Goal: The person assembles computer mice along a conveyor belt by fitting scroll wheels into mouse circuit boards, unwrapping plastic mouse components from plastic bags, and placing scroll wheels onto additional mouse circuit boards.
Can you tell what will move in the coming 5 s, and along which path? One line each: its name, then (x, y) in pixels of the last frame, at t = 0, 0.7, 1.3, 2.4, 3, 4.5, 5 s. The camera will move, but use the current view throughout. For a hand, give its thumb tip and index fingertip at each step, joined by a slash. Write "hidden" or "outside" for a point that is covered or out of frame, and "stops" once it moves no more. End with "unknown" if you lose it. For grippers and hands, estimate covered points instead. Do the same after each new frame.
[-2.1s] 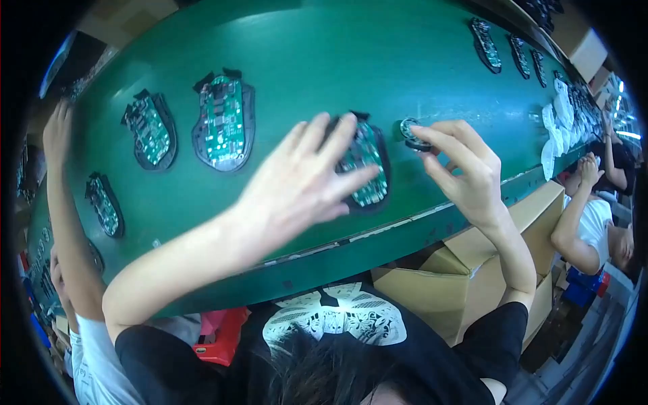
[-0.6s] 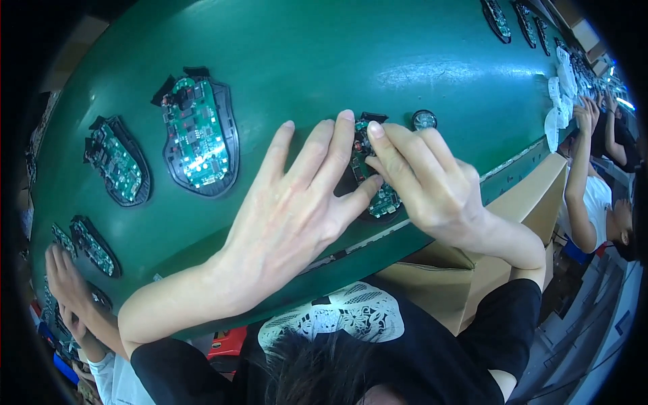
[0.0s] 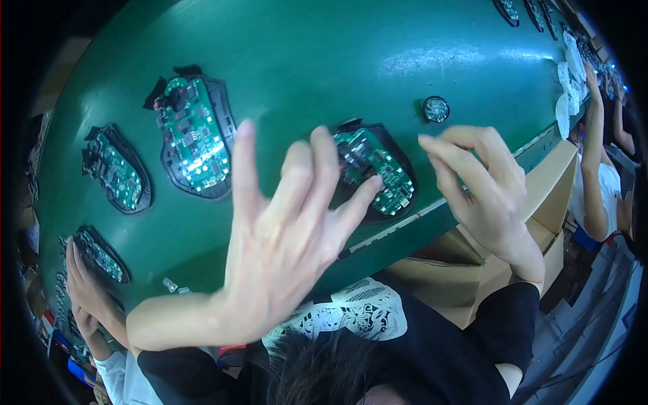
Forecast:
mouse base with green circuit board: (372, 170) (370, 170) (368, 168) (418, 12) outside stops
mouse base with green circuit board: (194, 134) (194, 134) (194, 134) (194, 134) (194, 134) (337, 174) (344, 172)
black spoked scroll wheel: (349, 167) (355, 165) (352, 161) outside outside hidden hidden
black spoked scroll wheel: (435, 109) (435, 109) (435, 109) (483, 102) (493, 109) (315, 157) (322, 156)
left hand: (315, 215)/(371, 182) (306, 213)/(374, 179) (308, 211)/(373, 181) (365, 14)/(407, 8) (295, 43)/outside (296, 230)/(331, 182) (294, 222)/(326, 182)
right hand: (436, 161)/(427, 141) (397, 204)/(404, 195) (400, 206)/(402, 194) (468, 123)/(473, 91) (504, 108)/(466, 94) (349, 162)/(321, 126) (362, 174)/(331, 130)

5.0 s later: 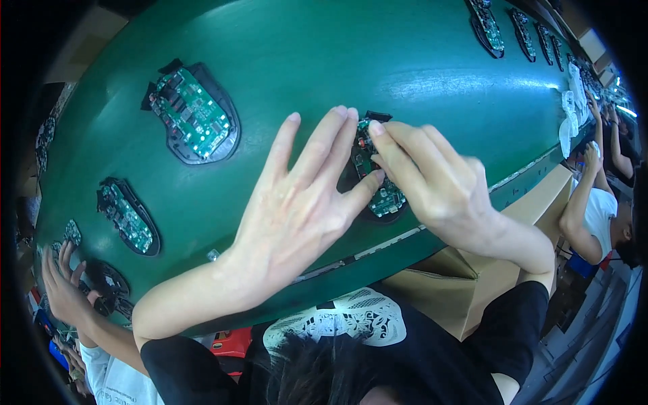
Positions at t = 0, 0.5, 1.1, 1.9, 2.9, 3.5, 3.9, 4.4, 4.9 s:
mouse base with green circuit board: (379, 168) (373, 179) (373, 174) (423, 17) (443, 21) stops
black spoked scroll wheel: (374, 148) (351, 171) (352, 169) hidden outside stops
left hand: (331, 207)/(366, 173) (320, 228)/(369, 190) (317, 218)/(368, 185) (374, 20)/(415, 9) unknown
right hand: (396, 169)/(379, 130) (424, 192)/(417, 174) (399, 215)/(403, 200) (469, 157)/(473, 148) (456, 140)/(458, 129) (440, 133)/(440, 121) (458, 140)/(456, 130) (332, 195)/(316, 173) (246, 230)/(213, 211)

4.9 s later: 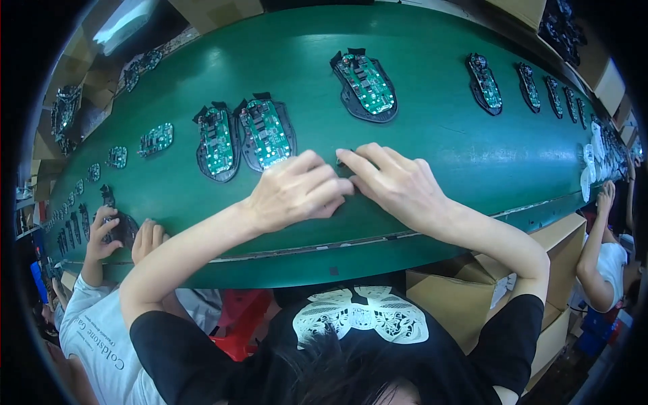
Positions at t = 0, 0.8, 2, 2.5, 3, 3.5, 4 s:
mouse base with green circuit board: (364, 86) (393, 108) (434, 166) (438, 164) (424, 168) (419, 173) (417, 172)
black spoked scroll wheel: (343, 162) (459, 156) (433, 135) (435, 138) (417, 141) stops
left hand: (330, 192)/(341, 187) (357, 131)/(391, 95) (393, 183)/(428, 165) (397, 174)/(428, 160) (381, 179)/(423, 167) (383, 178)/(425, 170) (386, 176)/(426, 172)
right hand: (353, 184)/(342, 157) (449, 162)/(456, 152) (445, 149)/(430, 122) (454, 168)/(443, 132) (457, 184)/(459, 170) (439, 194)/(447, 183) (441, 191)/(447, 183)

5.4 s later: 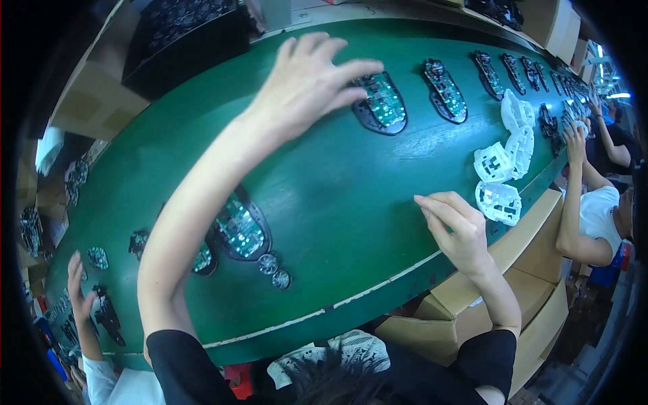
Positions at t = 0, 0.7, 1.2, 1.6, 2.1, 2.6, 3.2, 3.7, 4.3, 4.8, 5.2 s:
mouse base with green circuit board: (238, 223) (245, 208) (328, 217) (342, 242) (341, 241) (341, 239) (333, 243) (327, 243) (333, 238) (304, 129) (292, 123)
black spoked scroll wheel: (267, 263) (267, 263) (357, 201) (322, 219) (323, 221) (326, 222) (316, 232) (312, 229) (314, 229) (276, 105) (258, 108)
black spoked scroll wheel: (281, 279) (281, 279) (281, 279) (281, 279) (281, 279) (281, 279) (281, 279) (281, 279) (281, 279) (281, 279) (288, 254)
left hand: (353, 90)/(369, 69) (227, 230)/(236, 195) (301, 238)/(332, 209) (303, 263)/(330, 243) (301, 265)/(326, 246) (299, 258)/(326, 242) (289, 263)/(327, 245) (284, 263)/(326, 245) (286, 265)/(326, 243) (283, 137)/(296, 116) (206, 220)/(215, 149)
right hand: (425, 213)/(416, 200) (290, 283)/(287, 266) (384, 195)/(361, 185) (358, 230)/(330, 209) (345, 234)/(328, 207) (345, 235)/(331, 208) (372, 247)/(363, 231) (343, 271)/(347, 261) (345, 266)/(347, 263) (371, 242)/(370, 225) (319, 271)/(292, 251)

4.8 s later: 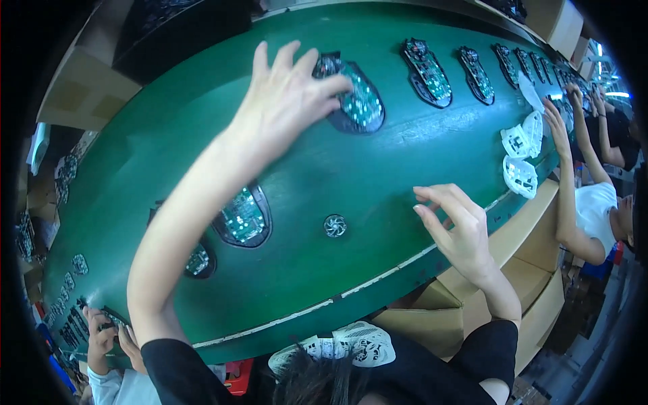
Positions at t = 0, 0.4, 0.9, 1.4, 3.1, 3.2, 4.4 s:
mouse base with green circuit board: (241, 213) (241, 213) (305, 221) (335, 228) (330, 234) (330, 234) (341, 232)
black spoked scroll wheel: (328, 68) (369, 60) stops
black spoked scroll wheel: (335, 225) (340, 221) (372, 205) (316, 210) (313, 228) (313, 228) (323, 226)
left hand: (326, 103)/(341, 83) (242, 190)/(265, 104) (284, 258)/(302, 205) (299, 276)/(328, 236) (290, 265)/(327, 240) (290, 265)/(327, 240) (299, 263)/(339, 239)
right hand: (418, 210)/(418, 192) (368, 241)/(346, 220) (377, 221)/(365, 206) (337, 220)/(303, 209) (354, 258)/(356, 250) (352, 259)/(355, 251) (366, 259)/(362, 251)

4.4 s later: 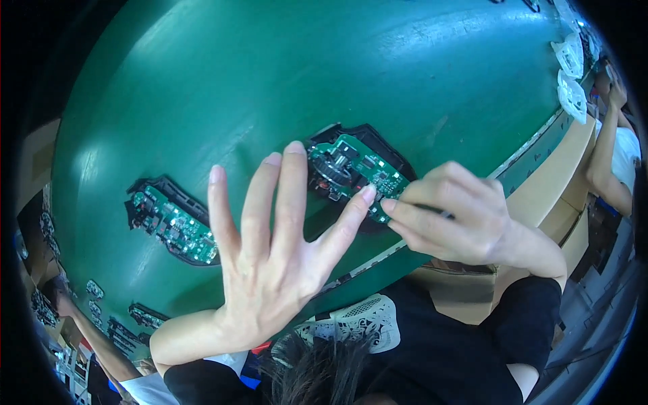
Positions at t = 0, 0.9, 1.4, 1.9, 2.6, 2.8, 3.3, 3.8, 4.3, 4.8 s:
mouse base with green circuit board: (359, 174) (255, 17) (255, 17) (255, 17) (255, 17) (255, 17) (281, 185) (312, 192) stops
black spoked scroll wheel: (332, 170) outside outside outside hidden hidden hidden hidden hidden hidden
black spoked scroll wheel: hidden hidden hidden hidden (249, 211) (295, 178) (303, 197) (265, 193) (270, 188) (288, 181)
right hand: (401, 212)/(395, 206) (441, 143)/(432, 132) (438, 135)/(427, 120) (408, 156)/(395, 120) (263, 228)/(232, 206) (308, 195)/(277, 166) (310, 209)/(280, 173) (282, 204)/(250, 180) (300, 194)/(244, 170) (332, 189)/(267, 181)

